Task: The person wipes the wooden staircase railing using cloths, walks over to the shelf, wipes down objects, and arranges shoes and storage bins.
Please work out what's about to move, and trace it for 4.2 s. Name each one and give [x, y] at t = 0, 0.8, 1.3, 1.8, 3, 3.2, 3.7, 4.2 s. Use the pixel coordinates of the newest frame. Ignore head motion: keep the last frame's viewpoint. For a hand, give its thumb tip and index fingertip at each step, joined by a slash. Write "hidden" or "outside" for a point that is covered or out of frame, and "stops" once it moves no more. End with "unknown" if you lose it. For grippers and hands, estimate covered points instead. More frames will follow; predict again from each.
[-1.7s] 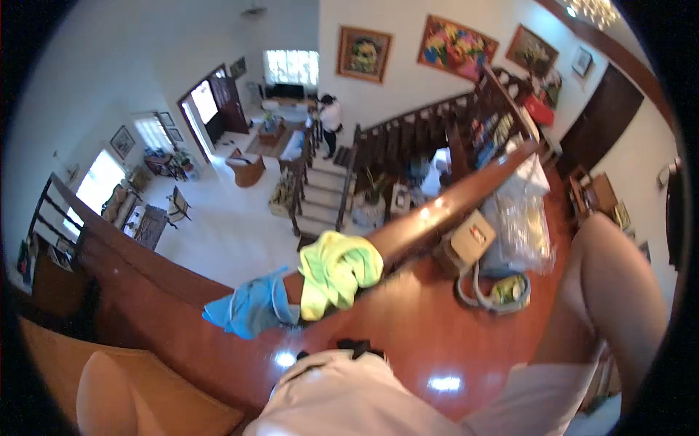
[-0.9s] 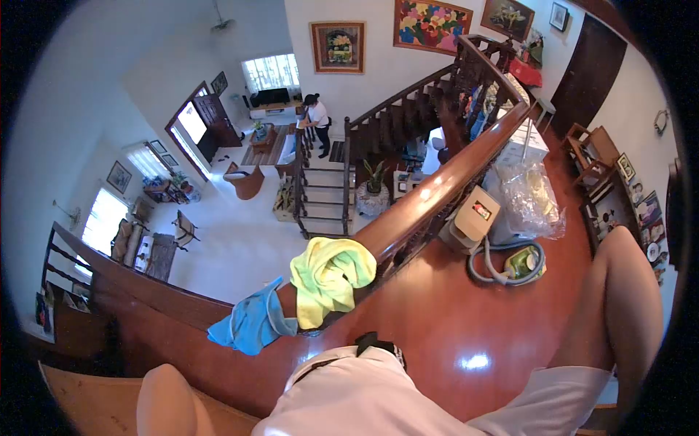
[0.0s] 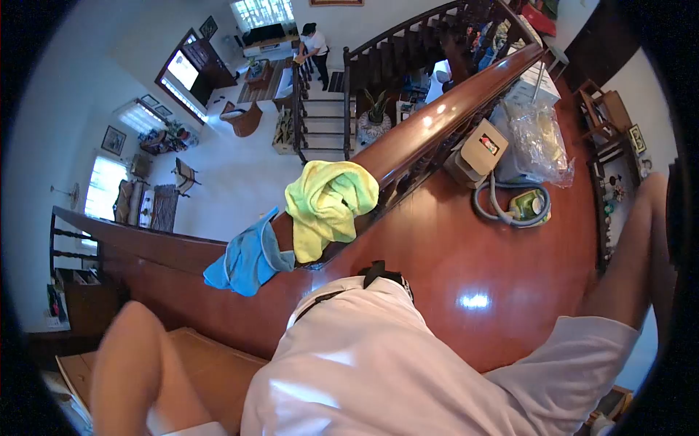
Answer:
blue cloth: [248, 259] [248, 259] [258, 253] [254, 355] [180, 424] [139, 395] [117, 370] [75, 382]
yellow-green cloth: [329, 205] [329, 205] [322, 218] [287, 263] [109, 380] [88, 353] [85, 355] [56, 340]
right hand: [600, 49]/[594, 33] [605, 116]/[611, 101] [307, 204]/[300, 177] [259, 251]/[257, 236] [89, 367]/[94, 366] [74, 351]/[82, 349] [59, 343]/[70, 353] [37, 308]/[40, 327]

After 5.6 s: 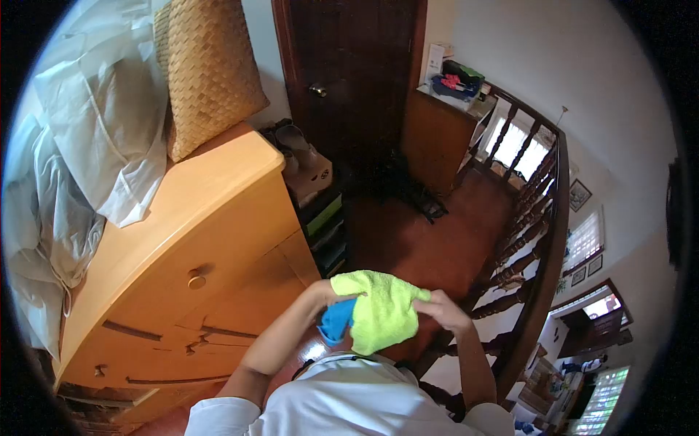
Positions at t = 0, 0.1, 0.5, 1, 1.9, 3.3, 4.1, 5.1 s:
blue cloth: [336, 320] [323, 314] [387, 304] [433, 267] [499, 179] [425, 135] [372, 132] [358, 121]
yellow-green cloth: [379, 308] [382, 300] [421, 261] [478, 252] [516, 326] stops
left hand: [367, 293]/[372, 287] [363, 292]/[366, 287] [388, 227]/[410, 227] [458, 251]/[460, 251] [499, 163]/[504, 160] [367, 134]/[374, 141] [348, 113]/[347, 121] [330, 135]/[314, 135]
right hand: [413, 300]/[405, 302] [431, 291]/[422, 291] [481, 237]/[462, 227] [510, 230]/[512, 223] [509, 216]/[511, 218] [445, 121]/[442, 131] [375, 120]/[372, 131] [344, 111]/[339, 121]

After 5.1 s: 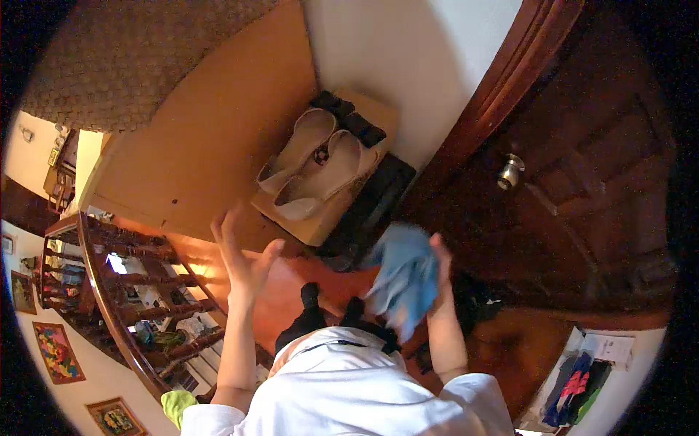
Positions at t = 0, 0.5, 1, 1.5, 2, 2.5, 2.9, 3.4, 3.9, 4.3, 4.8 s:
blue cloth: [403, 277] [347, 243] [398, 190] [389, 162] [386, 236] [274, 257] [304, 268] [394, 242] [314, 204] [322, 147] [354, 134]
cardboard shoebox with pair of beige shoes: [321, 167] [321, 167] [321, 167] [326, 166] [311, 222] [288, 222] [299, 229] [286, 246] [230, 294] [245, 298] [251, 299]
left hand: [282, 235]/[243, 208] [306, 251]/[268, 238] [303, 241]/[245, 196] [327, 243]/[260, 211] [238, 276]/[225, 250] [235, 283]/[221, 258] [235, 275]/[231, 258] [222, 296]/[232, 281] [192, 344]/[205, 331] [197, 346]/[210, 333] [207, 351]/[221, 336]
right hand: [422, 241]/[401, 237] [354, 244]/[355, 236] [426, 153]/[422, 152] [383, 111]/[390, 102] [386, 180]/[407, 170] [264, 287]/[267, 267] [327, 275]/[323, 250] [389, 238]/[402, 220] [292, 222]/[296, 214] [294, 160]/[299, 153] [319, 139]/[324, 134]

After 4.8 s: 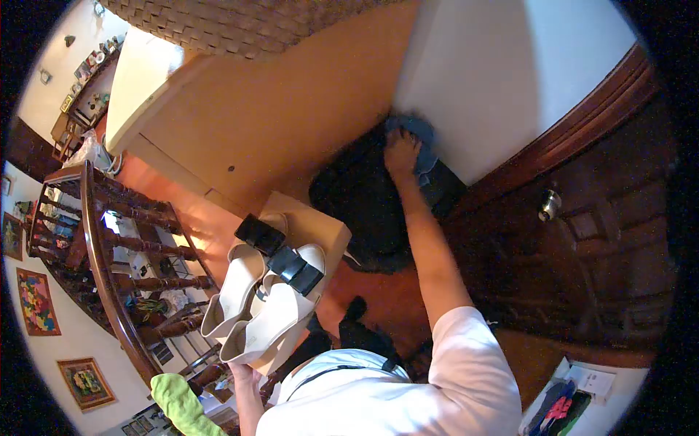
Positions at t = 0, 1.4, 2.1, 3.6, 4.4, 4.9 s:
blue cloth: [417, 140] [456, 149] [243, 126] [253, 83] [339, 82] [324, 188]
left hand: [226, 341]/[242, 326] [235, 349]/[249, 327] [248, 359]/[259, 332] [265, 359]/[268, 335] [282, 349]/[276, 333] [270, 353]/[272, 339]
right hand: [383, 137]/[387, 133] [456, 160]/[450, 150] [261, 120]/[255, 102] [265, 73]/[275, 53] [366, 79]/[376, 64] [322, 204]/[318, 191]

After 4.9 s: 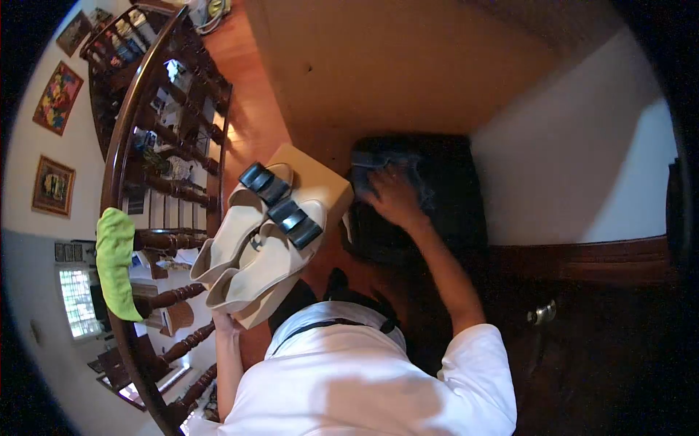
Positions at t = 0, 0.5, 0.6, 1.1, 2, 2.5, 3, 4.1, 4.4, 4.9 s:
blue cloth: [391, 170] [410, 161] [415, 152] [396, 169] [423, 166] [405, 209] [437, 152] [393, 153] [469, 161] [430, 211]
cardboard shoebox with pair of beige shoes: [271, 238] hidden hidden hidden hidden hidden [249, 263] [260, 283] [271, 277] [282, 232]
right hand: [377, 183]/[382, 168] [389, 160]/[396, 148] [404, 163]/[408, 147] [381, 177]/[383, 160] [394, 179]/[398, 160] [389, 240]/[380, 226] [420, 156]/[426, 146] [369, 156]/[369, 143] [453, 166]/[460, 156] [404, 231]/[404, 220]

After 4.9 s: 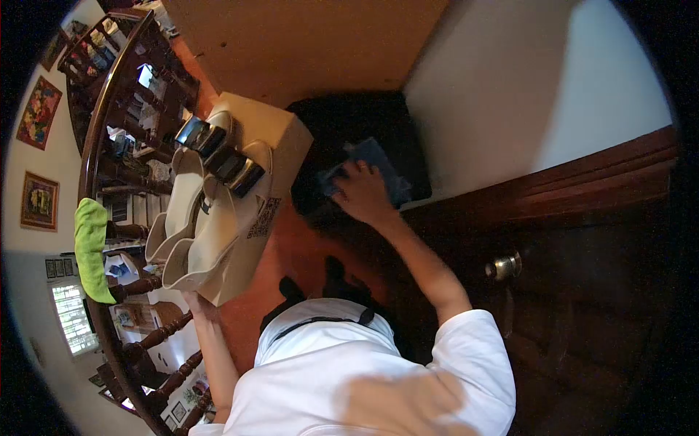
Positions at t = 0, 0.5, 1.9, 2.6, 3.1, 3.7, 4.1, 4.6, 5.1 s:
blue cloth: [366, 166] [415, 207] [235, 215] [297, 222] [319, 232] [336, 216] [411, 197] [439, 229] [409, 211]
cardboard shoebox with pair of beige shoes: [226, 198] [330, 143] [351, 141] stops
left hand: [183, 272]/[196, 255] [231, 166]/[256, 162] [231, 194]/[255, 203] [294, 231]/[298, 212] [305, 247]/[304, 237] [310, 214]/[312, 213] [310, 214]/[311, 212] [309, 210]/[309, 207] [306, 209]/[303, 204]
right hand: [341, 187]/[341, 177] [434, 177]/[439, 171] [250, 236]/[247, 216] [351, 199]/[365, 183] [318, 241]/[334, 229] [322, 210]/[339, 204] [383, 183]/[395, 181] [427, 211]/[434, 209] [397, 206]/[411, 206]

